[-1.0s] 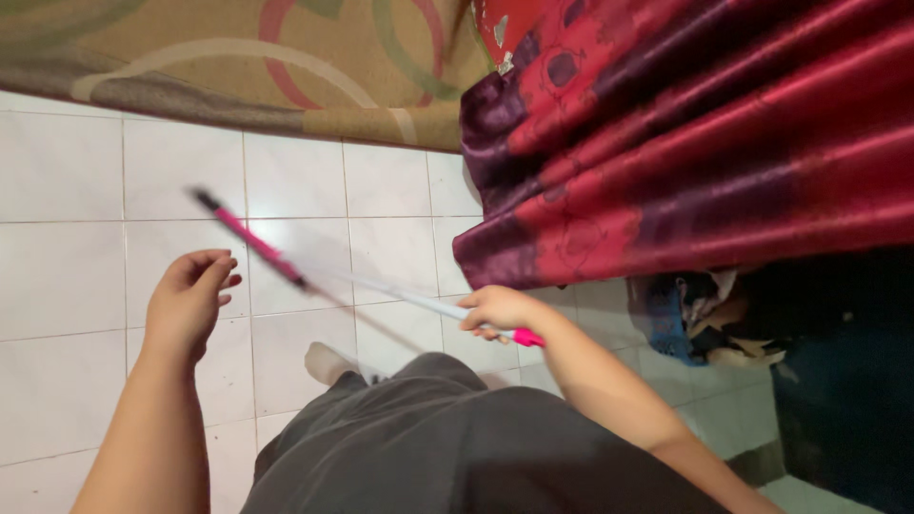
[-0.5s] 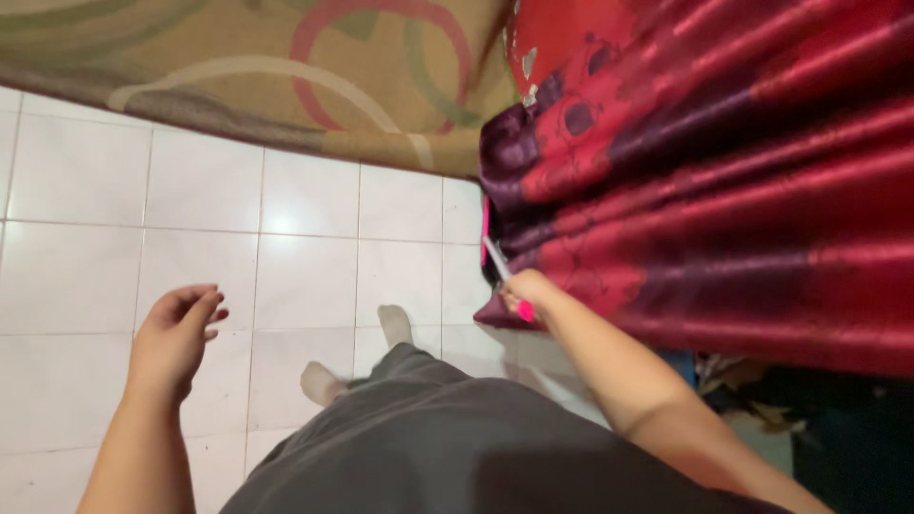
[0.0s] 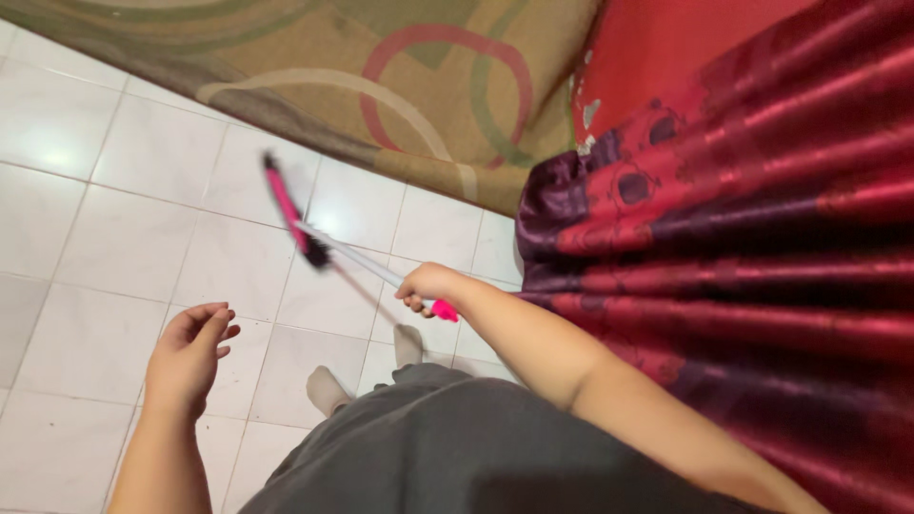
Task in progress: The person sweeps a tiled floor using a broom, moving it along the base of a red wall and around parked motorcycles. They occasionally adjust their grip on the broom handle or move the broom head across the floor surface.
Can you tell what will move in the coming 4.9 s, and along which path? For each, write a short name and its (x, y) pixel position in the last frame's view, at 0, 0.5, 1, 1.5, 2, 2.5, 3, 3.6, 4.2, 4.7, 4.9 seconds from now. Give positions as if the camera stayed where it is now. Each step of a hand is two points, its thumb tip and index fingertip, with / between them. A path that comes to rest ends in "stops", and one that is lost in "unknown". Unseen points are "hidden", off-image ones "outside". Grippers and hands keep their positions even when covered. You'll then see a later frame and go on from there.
pink broom with black bristles: (350, 254) (412, 246) (243, 317) (241, 359) outside outside outside outside outside outside outside
left hand: (224, 314)/(225, 309) (197, 372)/(197, 366) (146, 478)/(149, 469) outside outside outside outside outside outside outside outside
right hand: (400, 296)/(404, 300) (451, 302)/(459, 301) (313, 304)/(313, 306) (305, 362)/(311, 360) (79, 503)/(80, 501) outside outside outside outside outside outside

